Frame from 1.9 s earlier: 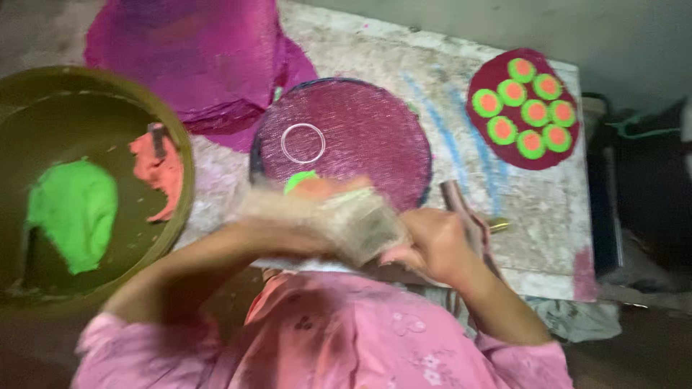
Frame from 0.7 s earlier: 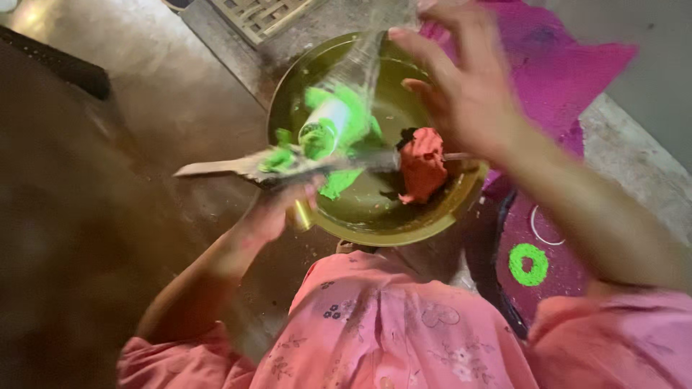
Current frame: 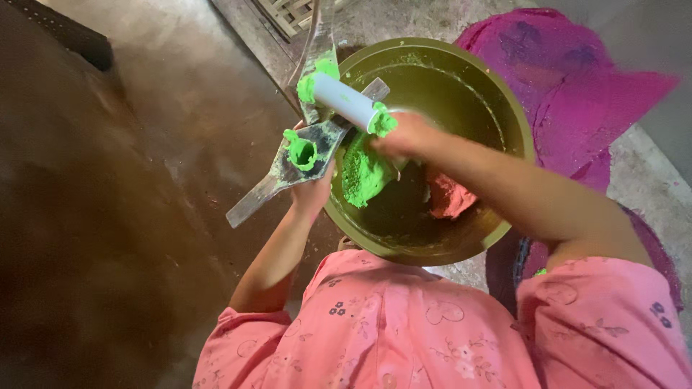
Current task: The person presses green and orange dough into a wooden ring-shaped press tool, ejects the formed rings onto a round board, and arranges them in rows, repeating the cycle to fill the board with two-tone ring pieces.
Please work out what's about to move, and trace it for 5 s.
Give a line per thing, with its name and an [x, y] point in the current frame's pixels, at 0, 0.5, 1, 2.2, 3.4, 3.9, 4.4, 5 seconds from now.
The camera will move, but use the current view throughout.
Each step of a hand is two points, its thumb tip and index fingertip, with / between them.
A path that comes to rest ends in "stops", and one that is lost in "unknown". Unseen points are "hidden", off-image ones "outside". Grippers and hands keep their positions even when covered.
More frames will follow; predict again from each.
wooden dough press with brass nozzle: [310, 143] [315, 147] [311, 132] [348, 152] [342, 139] [331, 123] [326, 101] [294, 61]
small wooden spatula for green dough: [391, 166] [390, 177] [389, 189] [398, 154] [409, 124] [426, 144] [400, 168] [370, 154]
left hand: [333, 153]/[312, 124] [340, 153]/[318, 126] [335, 143]/[312, 112] [367, 165]/[367, 137] [345, 133]/[338, 88] [343, 131]/[332, 100] [354, 112]/[337, 83] [316, 103]/[312, 88]
right hand: [393, 140]/[393, 135] [372, 130]/[376, 132] [405, 191]/[406, 192] [473, 171]/[461, 153] [481, 164]/[474, 133] [451, 184]/[453, 153] [411, 175]/[400, 141] [389, 162]/[378, 133]

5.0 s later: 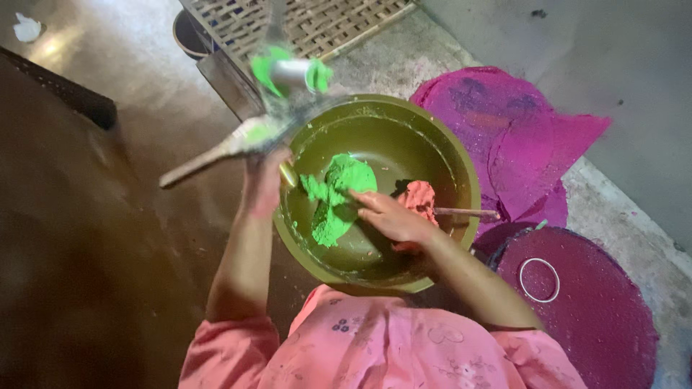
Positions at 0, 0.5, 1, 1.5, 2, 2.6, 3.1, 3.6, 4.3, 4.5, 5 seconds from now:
wooden dough press with brass nozzle: [270, 117] [397, 233] [445, 354] [547, 349] outside outside [512, 363] [570, 356] [534, 322] [550, 332] [528, 311]
white ring mold: [538, 280] [538, 280] [538, 280] [538, 280] [538, 280] [513, 302] [547, 317] stops
round maroon mesh board: [575, 306] [575, 306] [575, 306] [575, 306] [522, 295] [608, 315] stops
left hand: [291, 151]/[288, 139] [387, 260]/[387, 223] [421, 344]/[421, 307] [504, 360]/[523, 331] [462, 229]/[462, 214] [462, 311]/[485, 311] [519, 250]/[562, 251] [534, 260]/[570, 249] [492, 216]/[508, 222] [506, 227]/[524, 232] [500, 209]/[516, 221]
right hand: [360, 203]/[350, 176] [466, 247]/[491, 168] outside outside/[538, 355] outside outside outside outside [568, 367]/outside [583, 375]/outside [556, 361]/outside

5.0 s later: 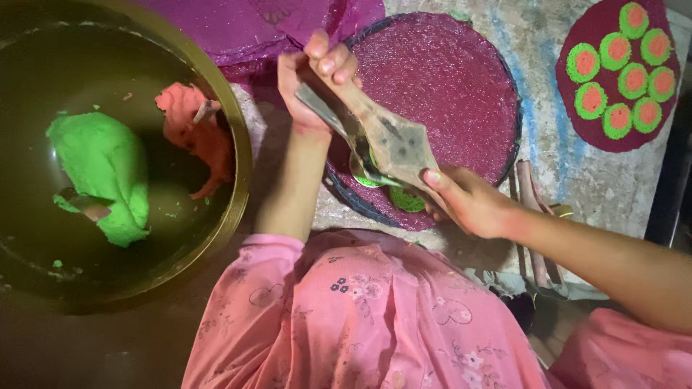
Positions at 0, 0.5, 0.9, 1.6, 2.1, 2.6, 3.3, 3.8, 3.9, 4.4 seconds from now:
wooden dough press with brass nozzle: [389, 146] [518, 174] [556, 173] [530, 167] [423, 167] [394, 119] [383, 109] [498, 126] [525, 129] [560, 160]
white ring mold: [369, 170] [372, 162] [370, 128] [371, 129] [378, 143] [378, 143] [378, 143] [378, 143] [377, 140] [390, 95]
left hand: [300, 52]/[319, 57] [362, 192]/[368, 118] [363, 158]/[355, 80] [358, 155]/[358, 151] [329, 72]/[391, 39] [284, 40]/[309, 46] [290, 32]/[305, 43] [371, 137]/[371, 73] [369, 165]/[375, 90] [379, 125]/[383, 49]
right hand: [435, 172]/[434, 211] [589, 230]/[497, 199] [609, 244]/[507, 211] [577, 229]/[491, 193] [472, 175]/[435, 197] [437, 131]/[440, 176] [423, 128]/[424, 150] [553, 152]/[498, 177] [578, 163]/[503, 174] [598, 217]/[512, 204]

